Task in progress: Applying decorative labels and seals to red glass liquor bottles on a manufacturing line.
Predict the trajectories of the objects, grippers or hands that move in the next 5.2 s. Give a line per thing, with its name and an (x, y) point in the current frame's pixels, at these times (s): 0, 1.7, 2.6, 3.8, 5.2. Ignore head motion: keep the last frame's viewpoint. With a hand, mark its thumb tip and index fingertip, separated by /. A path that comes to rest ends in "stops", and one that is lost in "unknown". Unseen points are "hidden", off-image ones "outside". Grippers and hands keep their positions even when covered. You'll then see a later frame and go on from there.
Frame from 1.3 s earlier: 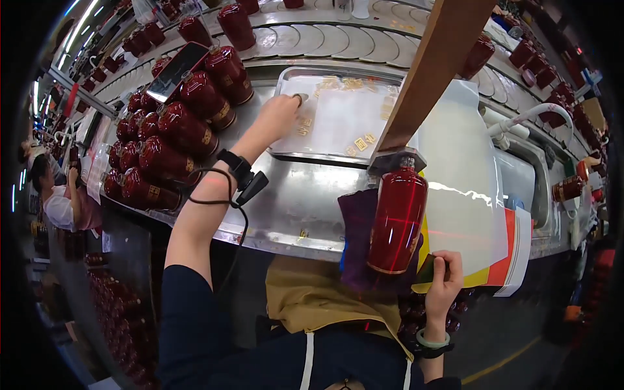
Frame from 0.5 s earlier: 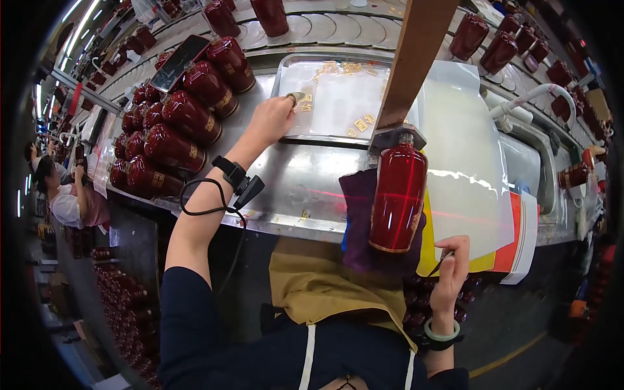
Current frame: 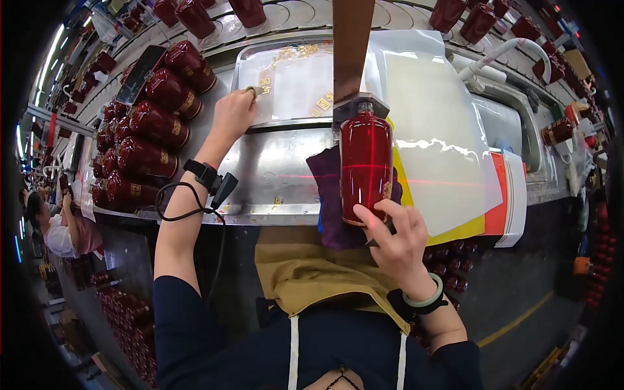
dark green squeegee card: (382, 232) (407, 162) (408, 163) (408, 166) (386, 202)
square gold character decal: (264, 85) (371, 168) (369, 161) (369, 160) hidden
left hand: (251, 103)/(250, 99) (362, 162)/(346, 133) (342, 145)/(342, 129) (358, 154)/(345, 131) unknown
right hand: (377, 227)/(361, 208) (375, 157)/(389, 136) (382, 154)/(388, 134) (380, 160)/(388, 136) (387, 187)/(390, 177)

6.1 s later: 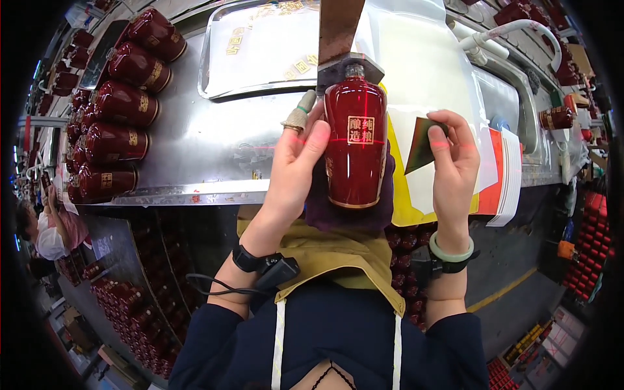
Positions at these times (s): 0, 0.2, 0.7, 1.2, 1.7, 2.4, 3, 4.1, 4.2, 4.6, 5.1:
red glass bottle: (355, 141) (355, 140) (354, 140) (355, 140) (355, 137) (355, 137) (355, 137) (153, 66) (161, 53) (166, 42) (169, 47)
dark green squeegee card: (425, 143) (420, 116) (400, 98) (377, 80) (365, 115) (349, 162) (349, 119) (483, 139) (481, 147) (509, 149) (556, 206)
left hand: (323, 122)/(316, 95) (362, 141)/(337, 106) (363, 145)/(328, 101) (346, 135)/(334, 104) (266, 125)/(289, 100) unknown
right hand: (428, 128)/(426, 112) (430, 111)/(434, 92) (396, 112)/(375, 91) (400, 97)/(387, 73) (354, 182)/(333, 167) (376, 166)/(359, 171) (369, 125)/(357, 110) (491, 141)/(499, 131) (489, 147)/(497, 136) (525, 155)/(532, 141) (573, 212)/(579, 192)

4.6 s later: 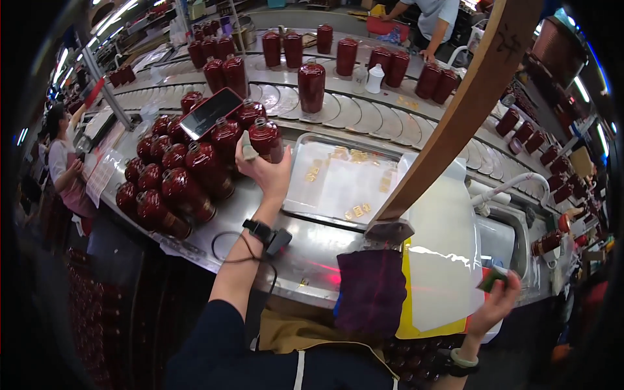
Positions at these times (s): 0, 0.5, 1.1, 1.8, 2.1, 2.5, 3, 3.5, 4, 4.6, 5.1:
red glass bottle: (311, 87) (335, 83) (342, 114) (389, 285) (387, 274) stops
red glass bottle: (215, 76) (215, 76) (215, 76) (215, 76) (215, 76) (215, 76) (215, 76) (215, 76) (372, 92) (346, 113) (255, 211)
dark green squeegee card: (491, 280) (530, 312) (481, 286) hidden hidden hidden hidden hidden hidden hidden hidden
glossy white backing sheet: (442, 244) (442, 244) (442, 244) (442, 244) (442, 244) (442, 244) (448, 249) (431, 232) (434, 230) (437, 230) (485, 235)
left hand: (284, 148)/(246, 133) (357, 97)/(327, 83) (357, 118)/(343, 103) (382, 264)/(389, 269) (386, 259)/(380, 250) (394, 286)/(382, 245) (394, 287)/(380, 244) (370, 250)/(354, 205) (382, 98)/(359, 80) (356, 124)/(340, 105) (267, 216)/(242, 189)
right hand: (502, 282)/(509, 271) (544, 311)/(552, 295) (471, 277)/(480, 267) (363, 327)/(411, 281) (368, 315)/(408, 272) (466, 290)/(471, 283) (475, 248)/(472, 251) (455, 207)/(466, 201) (452, 228)/(455, 222) (465, 224)/(463, 222) (518, 211)/(513, 203)

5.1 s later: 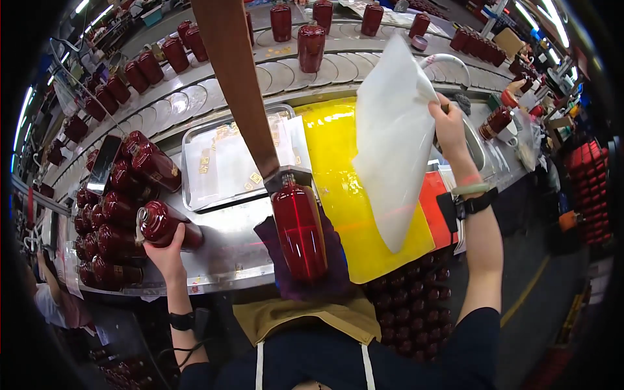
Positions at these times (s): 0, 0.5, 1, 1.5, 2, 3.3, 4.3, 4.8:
glossy white backing sheet: (393, 141) (447, 151) (529, 224) hidden hidden hidden hidden hidden
left hand: (181, 225)/(153, 213) (170, 219)/(147, 209) (139, 257)/(118, 249) (186, 282)/(163, 270) (252, 275)/(237, 253) (276, 272)/(254, 247) unknown
right hand: (433, 101)/(426, 94) (497, 133)/(496, 129) (534, 256)/(534, 257) (419, 233)/(425, 232) (505, 246)/(503, 247) (440, 154)/(447, 146) (409, 153)/(412, 153) (414, 163)/(418, 159)

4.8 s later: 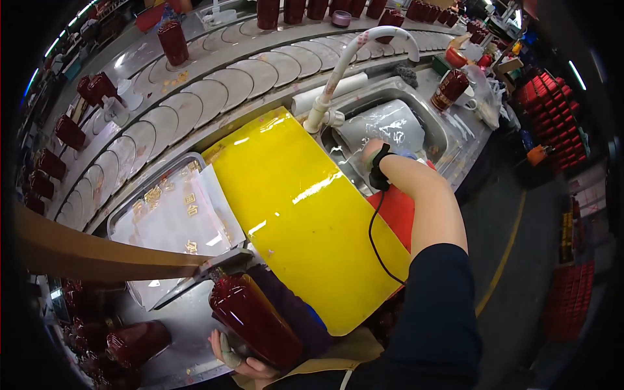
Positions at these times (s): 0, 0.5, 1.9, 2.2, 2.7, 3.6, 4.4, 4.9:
long gold character decal: hidden hidden hidden (367, 141) (376, 144) (305, 217) (266, 278) (266, 278)
left hand: (250, 357)/(221, 335) (250, 358)/(221, 335) (252, 355)/(225, 333) (253, 354)/(226, 332) (251, 353)/(226, 331) (298, 343)/(226, 321) (291, 343)/(225, 315) (286, 340)/(229, 324)
right hand: (365, 157)/(368, 151) (362, 165)/(365, 160) (356, 146)/(366, 136) (361, 135)/(366, 130) (372, 124)/(369, 124) (330, 177)/(329, 180) (198, 229)/(187, 221) (197, 250)/(198, 236)

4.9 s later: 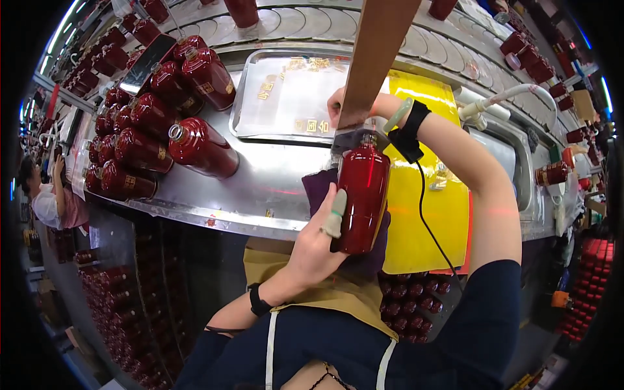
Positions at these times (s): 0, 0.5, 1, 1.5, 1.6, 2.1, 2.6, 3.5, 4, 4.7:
dark green squeegee card: hidden hidden hidden (403, 198) (402, 204) (402, 168) (402, 170) (402, 199) (402, 198) (404, 188)
long gold character decal: (313, 126) (302, 124) (327, 144) (368, 180) (368, 184) stops
left hand: (357, 238)/(343, 185) (356, 239)/(342, 188) (358, 240)/(338, 182) (345, 184)/(335, 156) (364, 191)/(344, 153) (368, 205)/(341, 155) (367, 206)/(342, 158) (357, 184)/(341, 151) stops
right hand: (329, 125)/(335, 118) (315, 127)/(327, 122) (381, 94)/(387, 100) (376, 191)/(378, 198) (376, 201)/(379, 206) (367, 160)/(379, 147) (369, 161)/(376, 153) (371, 192)/(389, 162) (372, 191)/(389, 163) (384, 183)/(396, 157)

